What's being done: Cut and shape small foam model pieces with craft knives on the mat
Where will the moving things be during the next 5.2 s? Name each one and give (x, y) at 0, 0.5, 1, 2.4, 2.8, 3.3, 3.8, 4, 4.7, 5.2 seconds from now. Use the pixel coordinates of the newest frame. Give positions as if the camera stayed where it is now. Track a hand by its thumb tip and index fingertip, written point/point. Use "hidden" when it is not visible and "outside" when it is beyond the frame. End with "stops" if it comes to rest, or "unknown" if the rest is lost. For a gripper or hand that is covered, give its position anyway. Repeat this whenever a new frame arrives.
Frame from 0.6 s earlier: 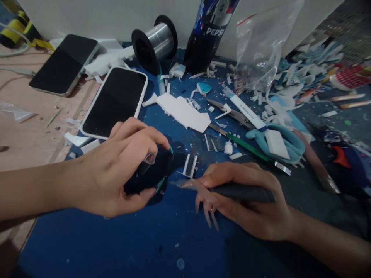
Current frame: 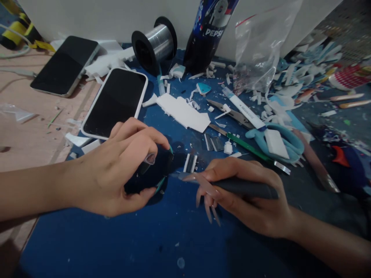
gray craft knife: (229, 185) (239, 169) (271, 195) hidden (276, 110) (273, 106) (266, 109) (265, 110) hidden hidden
thin dark gray strip: (169, 166) (170, 166) (171, 165) (171, 165) (171, 167) (171, 167) (170, 169) (175, 162) (209, 144) (210, 144)
left hand: (153, 179)/(152, 165) (152, 176)/(150, 166) (144, 181)/(149, 175) (155, 239)/(184, 237) (156, 184)/(177, 132) (151, 177)/(169, 143) (153, 177)/(163, 158) (158, 171)/(159, 148) (202, 154)/(197, 128) (185, 187)/(187, 147)
right hand: (206, 188)/(207, 188) (218, 167)/(219, 167) (270, 191)/(246, 180) unknown

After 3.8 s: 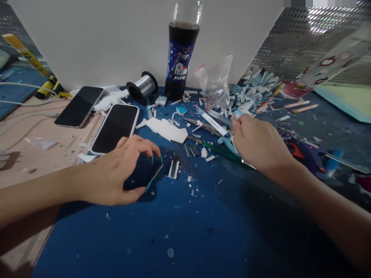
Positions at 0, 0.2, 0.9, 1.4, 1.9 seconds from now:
thin dark gray strip: (157, 171) (160, 166) (185, 151) stops
left hand: (144, 178)/(150, 162) (148, 174)/(146, 156) (181, 159)/(174, 140) (170, 185)/(168, 153) (170, 177)/(165, 153)
right hand: (234, 122)/(235, 130) (233, 122)/(233, 130) (230, 125)/(230, 128) (227, 127)/(226, 130) (200, 145)/(206, 151)

